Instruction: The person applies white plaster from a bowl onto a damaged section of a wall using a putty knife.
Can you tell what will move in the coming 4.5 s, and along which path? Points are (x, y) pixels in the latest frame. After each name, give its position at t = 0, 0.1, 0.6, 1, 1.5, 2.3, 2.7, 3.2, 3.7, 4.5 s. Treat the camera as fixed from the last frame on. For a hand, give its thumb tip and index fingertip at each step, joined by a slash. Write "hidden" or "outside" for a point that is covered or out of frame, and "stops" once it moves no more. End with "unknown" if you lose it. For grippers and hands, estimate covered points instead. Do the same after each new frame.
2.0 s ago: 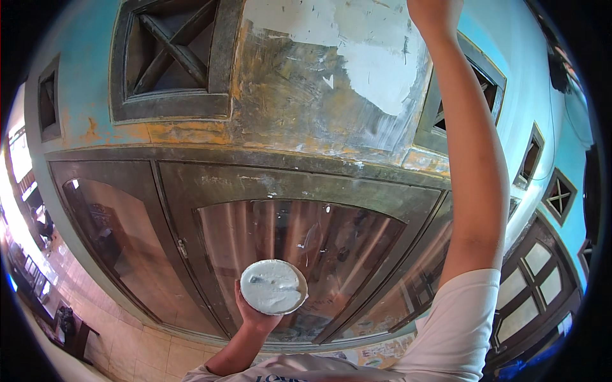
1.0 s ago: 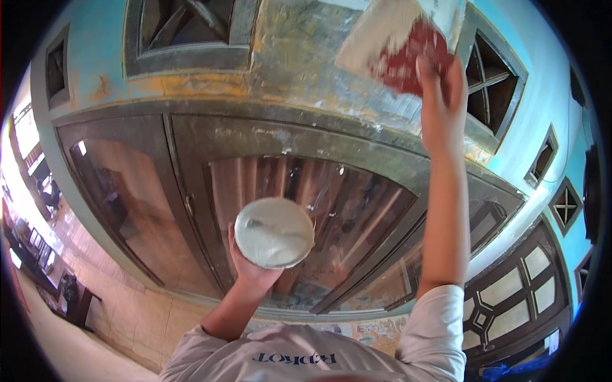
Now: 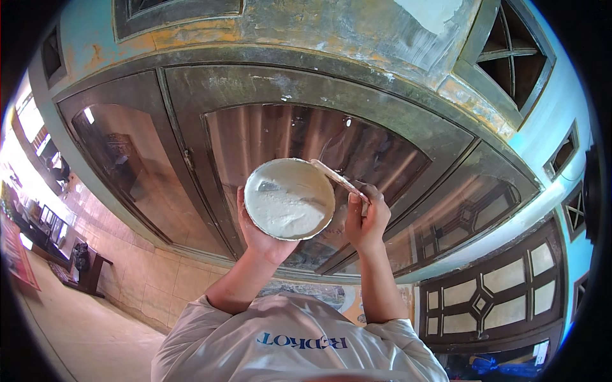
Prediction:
round bowl of white plaster: (289, 199) (290, 200) (296, 204) (302, 208) (301, 222) (308, 228) (302, 219) (293, 207) (294, 202) (309, 197)
red putty knife: (338, 179) (339, 183) (344, 185) (340, 184) (347, 194) (336, 196) (317, 199) (330, 180) (340, 168) outside
right hand: (353, 194)/(354, 185) (352, 195)/(352, 186) (357, 196)/(357, 187) (355, 194)/(355, 187) (367, 209)/(366, 201) (346, 183)/(338, 169) (322, 190)/(317, 177) (346, 184)/(349, 178) (354, 180)/(357, 171) outside

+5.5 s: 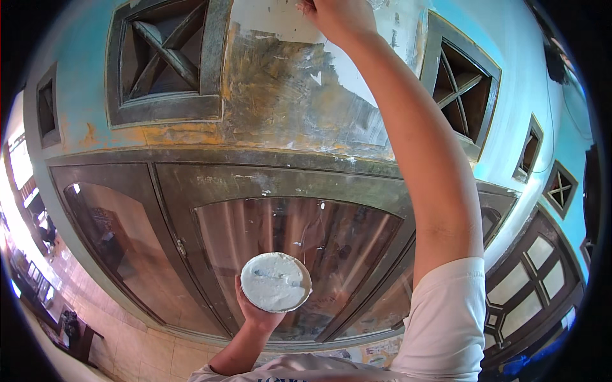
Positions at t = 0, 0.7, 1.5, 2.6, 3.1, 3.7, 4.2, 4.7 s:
red putty knife: (302, 6) (387, 6) (451, 11) outside outside outside (400, 7) (414, 17)
left hand: (236, 277)/(262, 261) (236, 275)/(263, 259) (246, 272)/(274, 258) (236, 272)/(262, 256) (230, 271)/(255, 255) (232, 275)/(258, 258) (240, 276)/(266, 261) (247, 279)/(275, 265)
right hand: outside outside outside outside outside outside (417, 6)/(416, 9) (428, 20)/(427, 25)

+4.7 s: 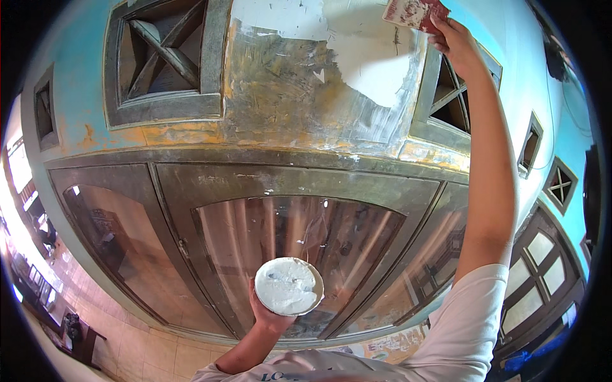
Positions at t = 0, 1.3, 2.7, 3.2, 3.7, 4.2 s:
round bowl of white plaster: (289, 286) (289, 291) (282, 295) (288, 296) (288, 298) (317, 302)
red putty knife: (415, 13) (421, 25) (411, 17) (405, 24) (426, 122) (338, 278)
left hand: (250, 279)/(278, 264) (251, 281)/(279, 268) (245, 288)/(270, 273) (249, 289)/(275, 273) (249, 292)/(273, 276) (279, 292)/(308, 279)
right hand: (430, 16)/(428, 21) (437, 18)/(432, 26) outside/(415, 8) (421, 17)/(422, 22) (440, 137)/(434, 133) (353, 274)/(358, 266)

